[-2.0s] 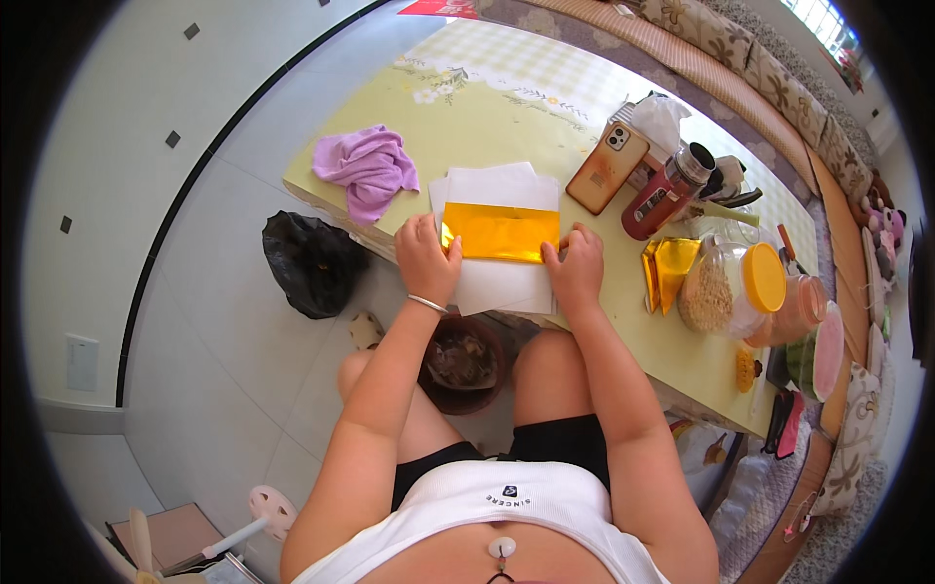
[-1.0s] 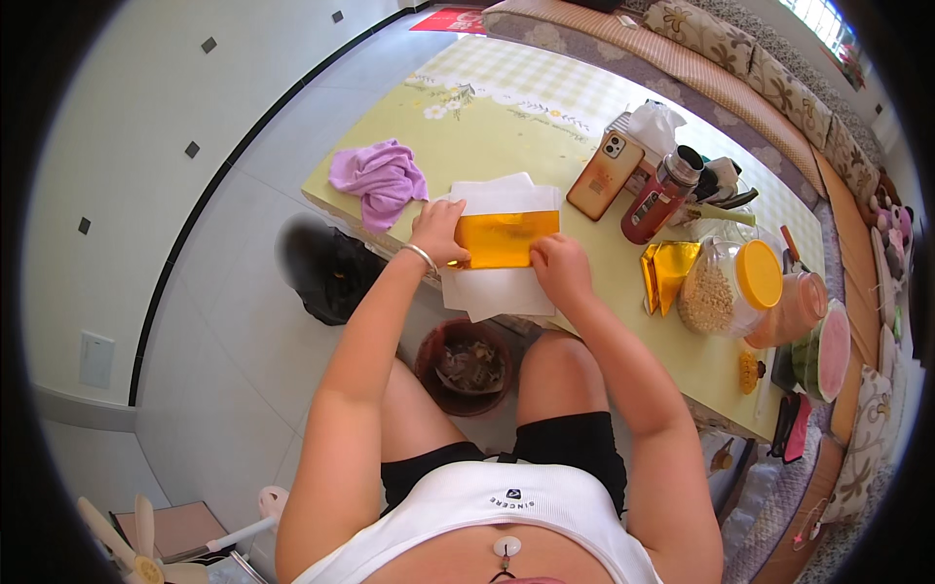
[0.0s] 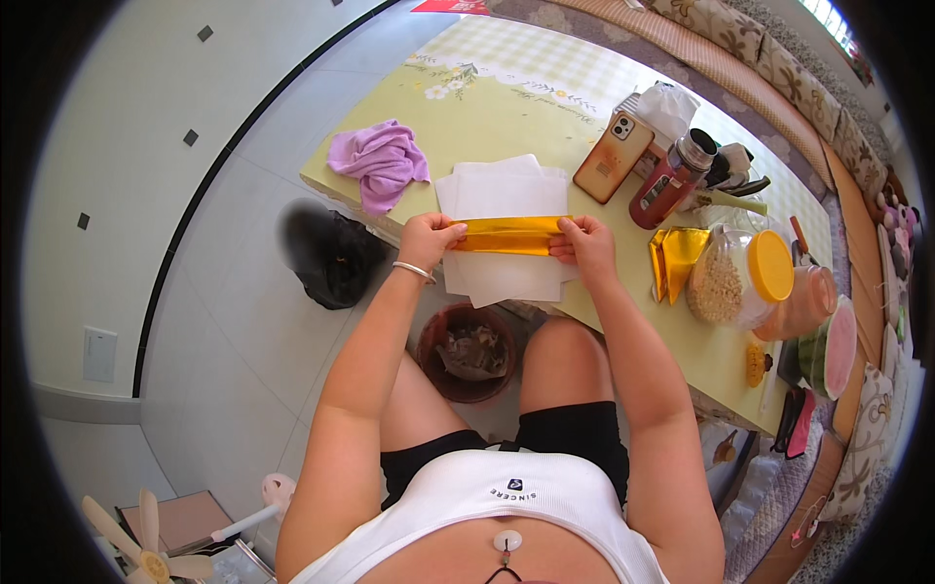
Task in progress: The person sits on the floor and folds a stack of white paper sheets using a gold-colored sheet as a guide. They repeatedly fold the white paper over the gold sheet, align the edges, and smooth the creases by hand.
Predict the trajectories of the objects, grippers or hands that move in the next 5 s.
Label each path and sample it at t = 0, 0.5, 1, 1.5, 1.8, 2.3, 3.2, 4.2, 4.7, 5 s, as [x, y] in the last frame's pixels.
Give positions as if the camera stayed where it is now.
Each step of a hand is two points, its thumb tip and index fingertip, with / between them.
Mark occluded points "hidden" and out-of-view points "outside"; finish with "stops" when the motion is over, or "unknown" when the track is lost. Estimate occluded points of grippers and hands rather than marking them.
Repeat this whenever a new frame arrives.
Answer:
gold foil paper sheet with white back: [508, 235] [509, 248] [511, 240] [514, 253] [514, 254] [516, 254] [507, 254] [517, 253] [520, 251] [533, 244]
left hand: [463, 226]/[459, 229] [478, 246]/[463, 240] [469, 230]/[467, 233] [471, 253]/[456, 252] [471, 255]/[459, 254] [476, 251]/[478, 229] [466, 275]/[467, 244] [511, 276]/[509, 248] [490, 266]/[484, 254] [517, 257]/[514, 256]
right hand: [561, 219]/[562, 228] [564, 229]/[565, 240] [565, 223]/[565, 232] [566, 242]/[572, 250] [564, 247]/[572, 257] [560, 248]/[572, 252] [559, 268]/[554, 244] [527, 284]/[535, 242] [566, 262]/[559, 240] [557, 263]/[557, 250]

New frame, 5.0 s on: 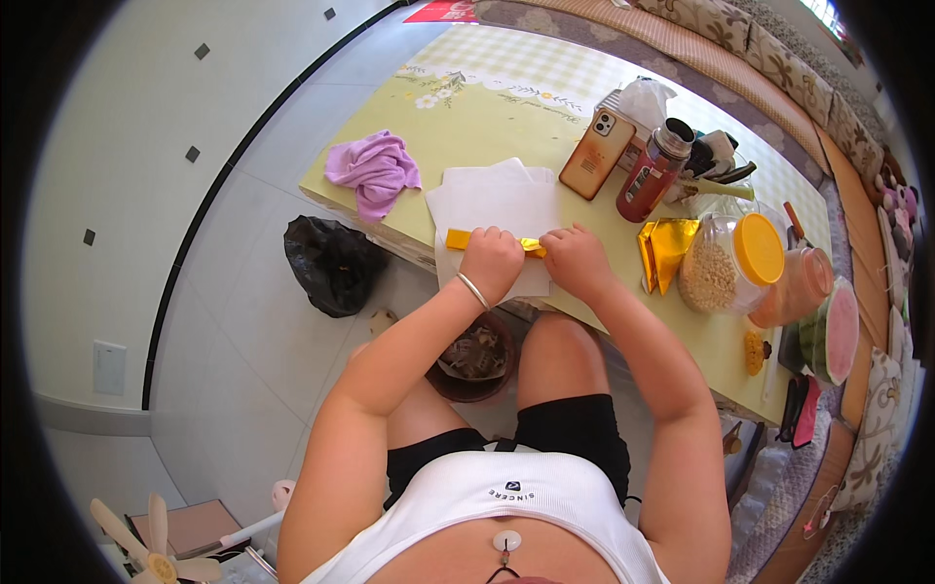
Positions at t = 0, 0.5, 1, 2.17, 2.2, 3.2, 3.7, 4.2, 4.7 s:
gold foil paper sheet with white back: [523, 244] [523, 248] [507, 242] [504, 246] [503, 246] [508, 236] [506, 235] [505, 239] [504, 229]
left hand: [508, 256]/[505, 256] [474, 243]/[489, 244] [497, 299]/[492, 261] [479, 272]/[469, 263] [480, 270]/[469, 262] [523, 289]/[512, 239] [523, 292]/[517, 239] [473, 280]/[467, 233] [472, 247]/[477, 237]
right hand: [548, 260]/[548, 248] [574, 263]/[556, 249] [526, 289]/[530, 285] [539, 277]/[543, 275] [538, 275]/[543, 273] [541, 221]/[553, 224] [531, 225]/[542, 202] [558, 268]/[556, 238] [545, 252]/[539, 236]

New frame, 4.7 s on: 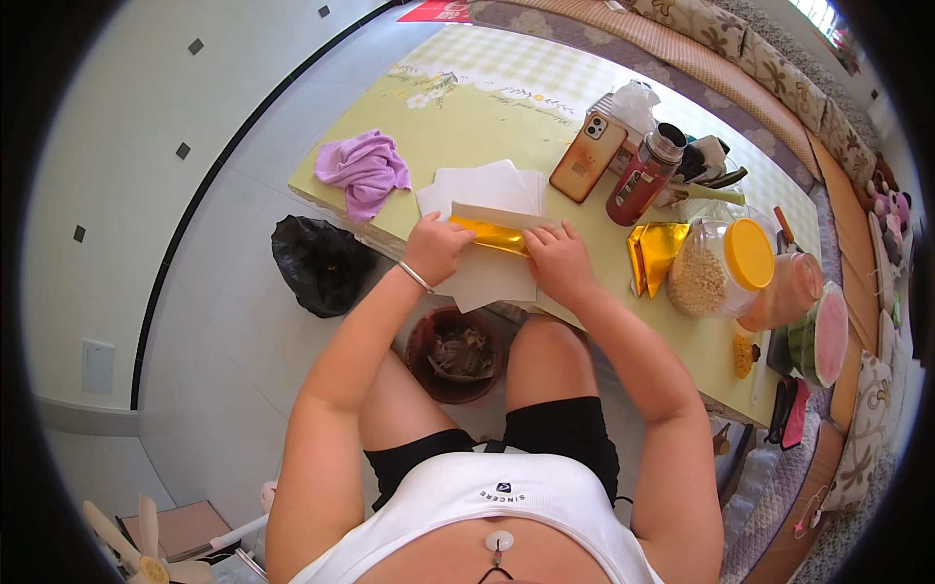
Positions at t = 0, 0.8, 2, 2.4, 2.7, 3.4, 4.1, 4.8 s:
left hand: [462, 248]/[467, 238] [490, 259]/[481, 261] [472, 278]/[472, 273] [458, 264]/[452, 253] [465, 256]/[455, 254] [477, 275]/[478, 254] [489, 271]/[491, 254] [460, 240]/[456, 239]
right hand: [535, 254]/[529, 238] [519, 254]/[526, 234] [507, 274]/[511, 256] [495, 275]/[506, 274] [499, 269]/[505, 264] [509, 264]/[502, 245] [523, 268]/[514, 235] [549, 240]/[549, 231]

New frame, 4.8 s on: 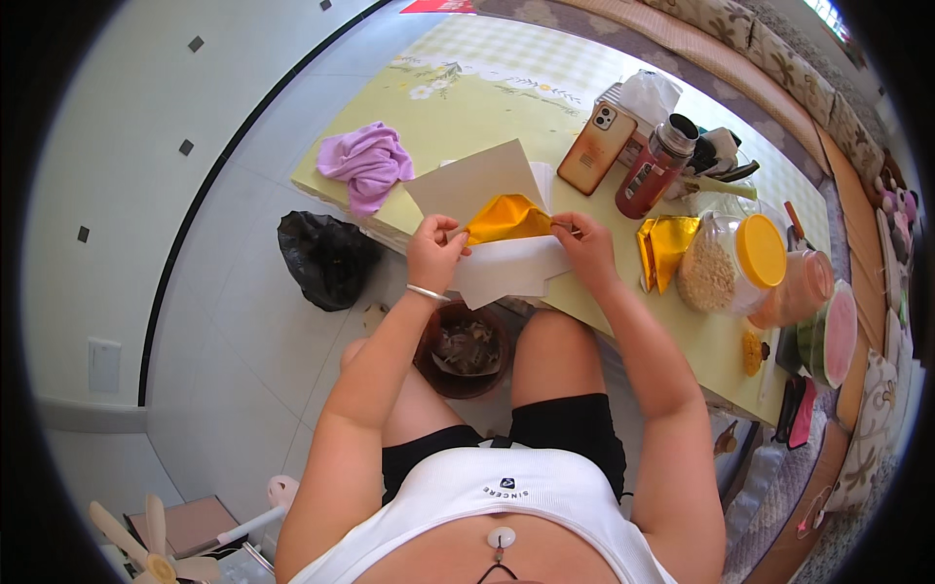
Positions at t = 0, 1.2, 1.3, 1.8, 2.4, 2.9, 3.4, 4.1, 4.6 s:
gold foil paper sheet with white back: [494, 204] [514, 206] [542, 207] [652, 241] [667, 244] stops
gold foil paper sheet with white back: [511, 269] [511, 269] [511, 269] [511, 269] [511, 269] [488, 239] [458, 230] [455, 236] [444, 223]
left hand: [463, 233]/[460, 232] [465, 231]/[462, 227] [489, 232]/[485, 228] [621, 260]/[623, 265] [611, 271]/[606, 257] [456, 299]/[480, 255] [455, 254]/[460, 249] [453, 271]/[466, 258] [458, 248]/[449, 247]
right hand: [555, 232]/[555, 223] [500, 305]/[497, 260] [500, 300]/[502, 253] [499, 301]/[492, 248] [507, 297]/[505, 248] [506, 298]/[514, 238] [544, 292]/[542, 234] [532, 256]/[533, 226] [564, 271]/[531, 224]

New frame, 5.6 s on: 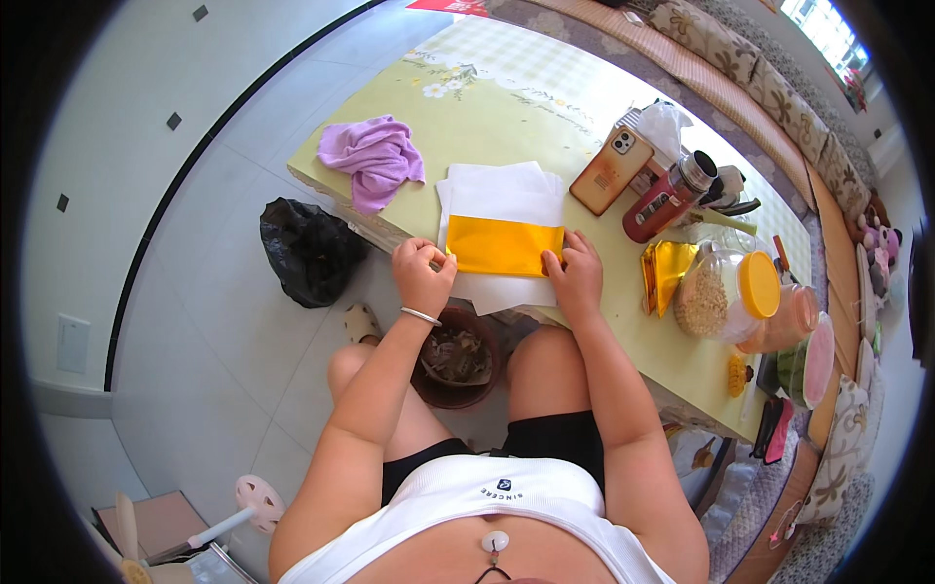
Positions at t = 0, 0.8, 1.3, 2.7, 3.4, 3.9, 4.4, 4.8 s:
gold foil paper sheet with white back: [504, 247] [503, 245] [504, 245] [508, 246] [523, 264] [521, 271] [521, 271] [532, 268]
left hand: [450, 259]/[440, 265] [472, 277]/[493, 247] [450, 256]/[454, 223] [462, 233]/[455, 238] [476, 273]/[463, 266] [477, 277]/[462, 275] [483, 268]/[480, 252] [500, 280]/[516, 265]
right hand: [546, 255]/[558, 265] [518, 261]/[535, 227] [539, 268]/[553, 234] [558, 234]/[559, 246] [564, 251]/[567, 259] [563, 258]/[568, 267] [562, 260]/[567, 262] [564, 258]/[574, 260]

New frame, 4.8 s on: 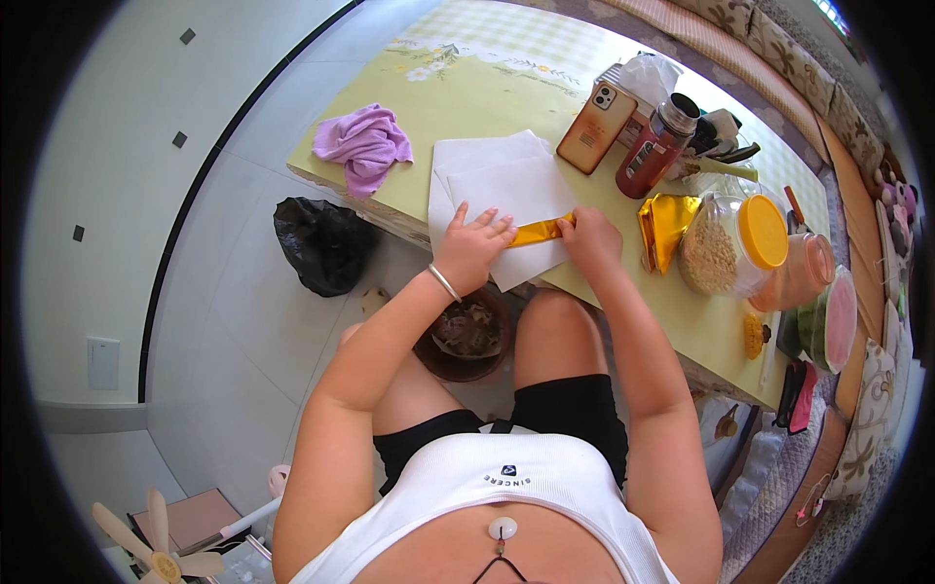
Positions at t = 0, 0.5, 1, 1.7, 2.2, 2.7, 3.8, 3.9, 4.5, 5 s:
gold foil paper sheet with white back: [526, 234] [526, 233] [521, 232] [522, 233] [519, 233] [530, 225] [534, 212] [527, 216] [503, 213] [503, 207]
left hand: [496, 249]/[511, 233] [497, 255]/[502, 232] [488, 245]/[478, 226] [495, 253]/[495, 221] [481, 264]/[478, 231] [513, 237]/[505, 236] [517, 269]/[506, 254] [500, 262]/[494, 257] [467, 216]/[457, 216] [505, 235]/[501, 202]
right hand: [562, 222]/[573, 223] [564, 221]/[576, 220] [516, 274]/[521, 224] [516, 285]/[511, 231] [557, 247]/[561, 217] [562, 231]/[558, 221] [526, 257]/[533, 256] [521, 256]/[526, 253] [536, 204]/[549, 205] [534, 194]/[546, 194]

